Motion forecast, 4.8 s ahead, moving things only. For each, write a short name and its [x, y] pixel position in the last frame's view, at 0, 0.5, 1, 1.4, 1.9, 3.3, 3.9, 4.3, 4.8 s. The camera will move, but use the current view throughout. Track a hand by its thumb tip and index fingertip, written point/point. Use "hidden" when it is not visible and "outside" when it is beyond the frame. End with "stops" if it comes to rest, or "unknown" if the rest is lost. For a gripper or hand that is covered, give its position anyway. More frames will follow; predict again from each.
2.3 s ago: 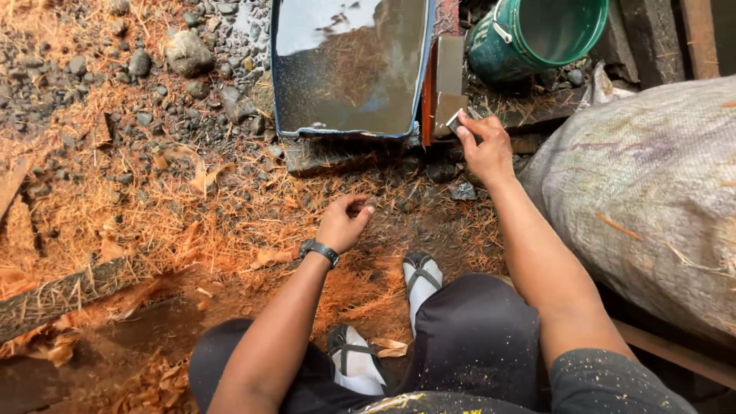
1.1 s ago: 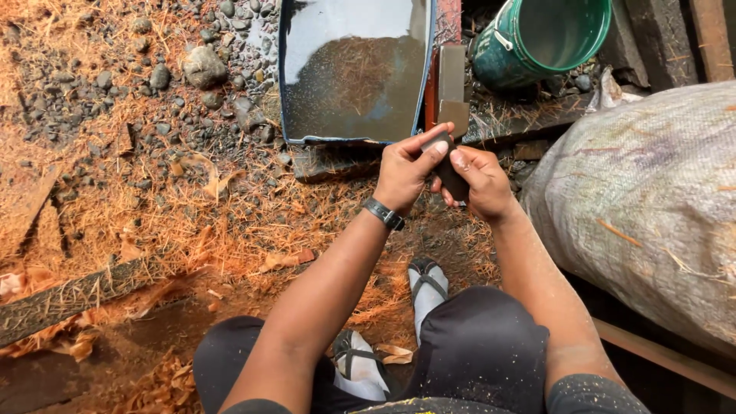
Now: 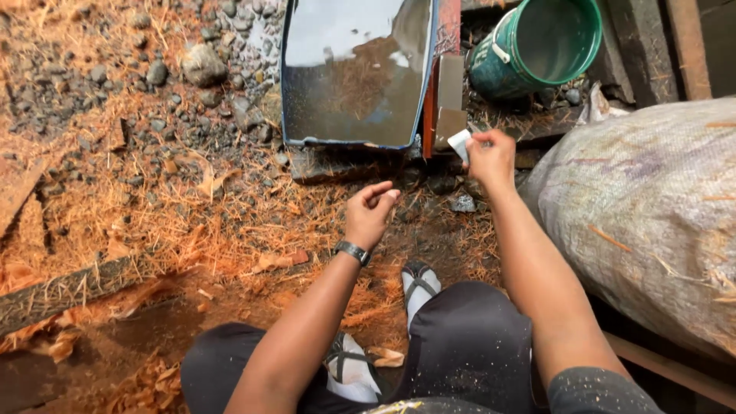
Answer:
flat steel plane blade: [462, 145] [468, 140] [457, 129] [465, 138] [467, 130] [462, 136] [462, 108] [436, 175] [432, 180]
left hand: [394, 194]/[391, 181] [381, 205]/[380, 195] [379, 204]/[378, 196] [372, 209]/[371, 201] [371, 210]/[370, 202] [370, 212]/[371, 205] [379, 194]/[379, 188] [415, 166]/[406, 152] [405, 170]/[402, 155]
right hand: [464, 145]/[466, 139] [462, 142]/[465, 129] [460, 133]/[464, 119] [468, 135]/[471, 125] [474, 125]/[474, 128] [464, 130]/[470, 132] [459, 111]/[469, 107] [422, 187]/[430, 157] [427, 195]/[429, 163]

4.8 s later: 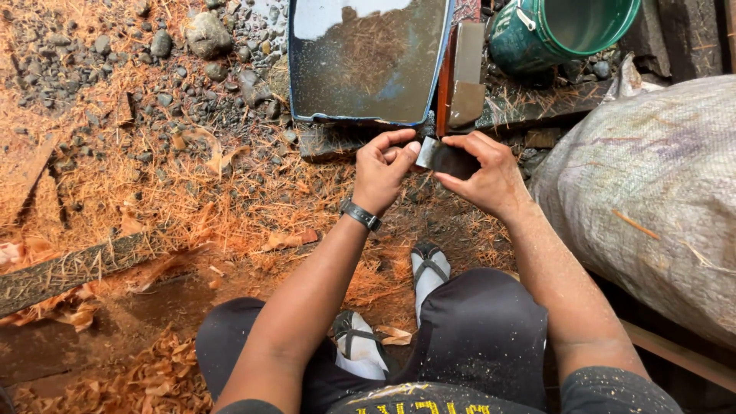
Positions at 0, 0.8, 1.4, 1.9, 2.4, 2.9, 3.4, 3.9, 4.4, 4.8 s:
flat steel plane blade: [445, 159] [465, 128] [473, 105] [479, 85] [466, 133] [474, 111] [477, 94] [473, 110] [483, 90] [460, 148]
left hand: [416, 147]/[414, 131] [403, 104]/[395, 100] [476, 98]/[488, 101] [433, 114]/[426, 100] [472, 119]/[469, 97] [416, 122]/[408, 113] [410, 136]/[405, 124] [401, 148]/[398, 137] [392, 131]/[396, 159] [440, 138]/[434, 126]
right hand: [439, 175]/[443, 140] [458, 144]/[460, 126] [480, 110]/[479, 102] [470, 83]/[475, 63] [472, 126]/[455, 127] [471, 117]/[474, 103] [473, 97]/[480, 80] [479, 103]/[483, 101] [489, 82]/[491, 88] [443, 163]/[455, 127]

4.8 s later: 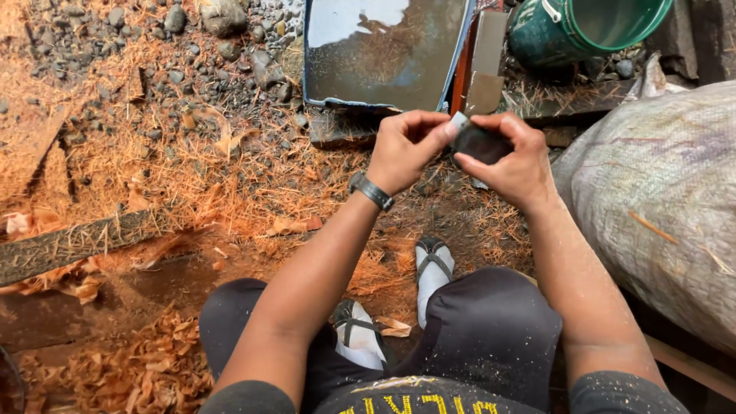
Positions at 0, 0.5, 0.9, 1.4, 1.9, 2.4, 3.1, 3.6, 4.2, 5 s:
flat steel plane blade: [476, 140] [473, 148] [465, 152] [493, 113] [493, 106] [492, 91] [490, 88] [492, 118] [510, 77] [494, 99]
left hand: [456, 129]/[451, 117] [444, 133]/[443, 119] [438, 132]/[439, 126] [415, 130]/[417, 137] [403, 153]/[405, 154] [404, 155]/[405, 155] [404, 161]/[407, 168] [392, 172]/[396, 174] [387, 175]/[391, 175] [389, 179]/[391, 179]
right hand: [457, 155]/[472, 119] [458, 162]/[471, 124] [453, 166]/[462, 129] [484, 126]/[490, 110] [483, 117]/[489, 105] [483, 103]/[492, 89] [485, 95]/[495, 82] [488, 118]/[495, 99] [490, 80]/[523, 58] [498, 93]/[507, 98]

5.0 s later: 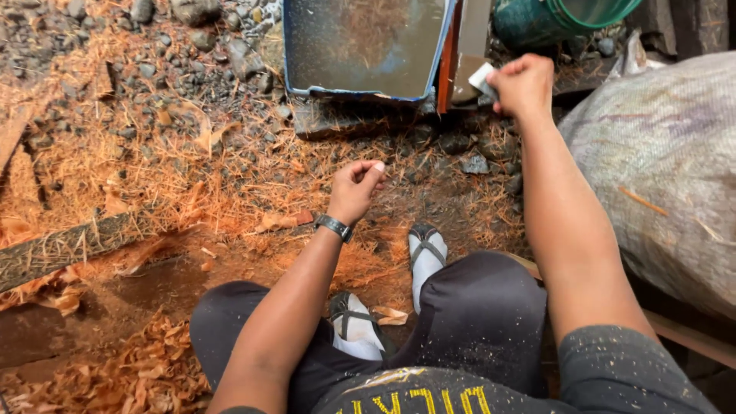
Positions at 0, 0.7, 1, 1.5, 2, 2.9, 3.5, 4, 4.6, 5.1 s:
flat steel plane blade: [484, 80] [479, 80] [480, 76] [483, 90] [493, 64] [481, 82] [489, 74] [501, 59] [481, 77] [497, 88]
right hand: [487, 74]/[497, 79] [481, 80]/[482, 64] [482, 77]/[485, 59] [488, 84]/[498, 82] [492, 55]/[497, 64] [483, 87]/[488, 73] [497, 66]/[498, 74] [508, 48]/[507, 58] [482, 89]/[486, 69] [498, 71]/[501, 57]

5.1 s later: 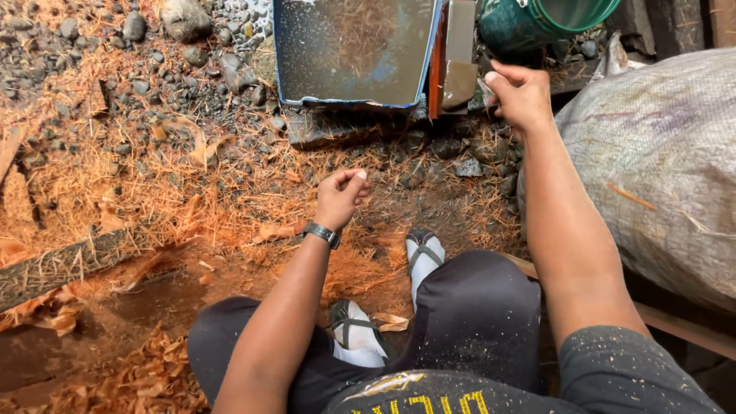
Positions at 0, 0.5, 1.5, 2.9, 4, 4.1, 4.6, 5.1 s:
flat steel plane blade: [486, 92] [474, 99] [468, 100] hidden hidden hidden hidden hidden
right hand: [486, 75]/[489, 62] [475, 92]/[480, 99] [469, 103]/[468, 100] unknown

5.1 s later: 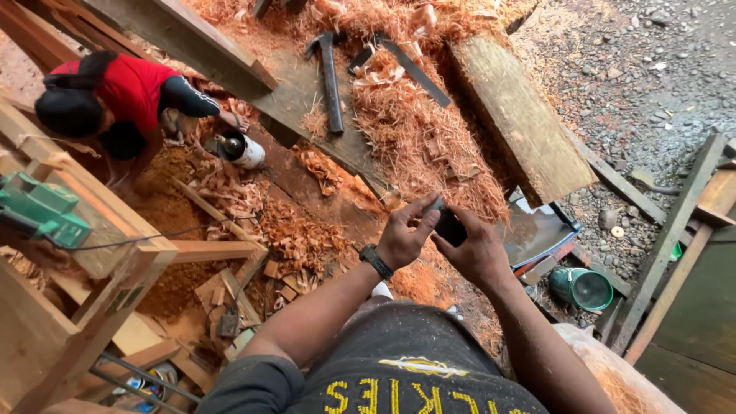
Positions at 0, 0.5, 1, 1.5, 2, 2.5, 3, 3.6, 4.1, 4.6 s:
flat steel plane blade: [446, 223] [419, 219] [385, 222] [389, 206] [487, 140] [560, 191] [629, 240] [496, 257] [484, 174] [508, 212]
left hand: [438, 212]/[438, 191] [406, 220]/[406, 190] [380, 219]/[382, 188] [377, 211]/[375, 178] [348, 211]/[341, 200] [329, 253]/[326, 265] [316, 31]/[314, 23] outside [365, 99]/[362, 100] outside
right hand: [432, 239]/[445, 207] [403, 234]/[420, 202] [374, 238]/[387, 202] [382, 221]/[393, 189] [474, 156]/[481, 129] unknown

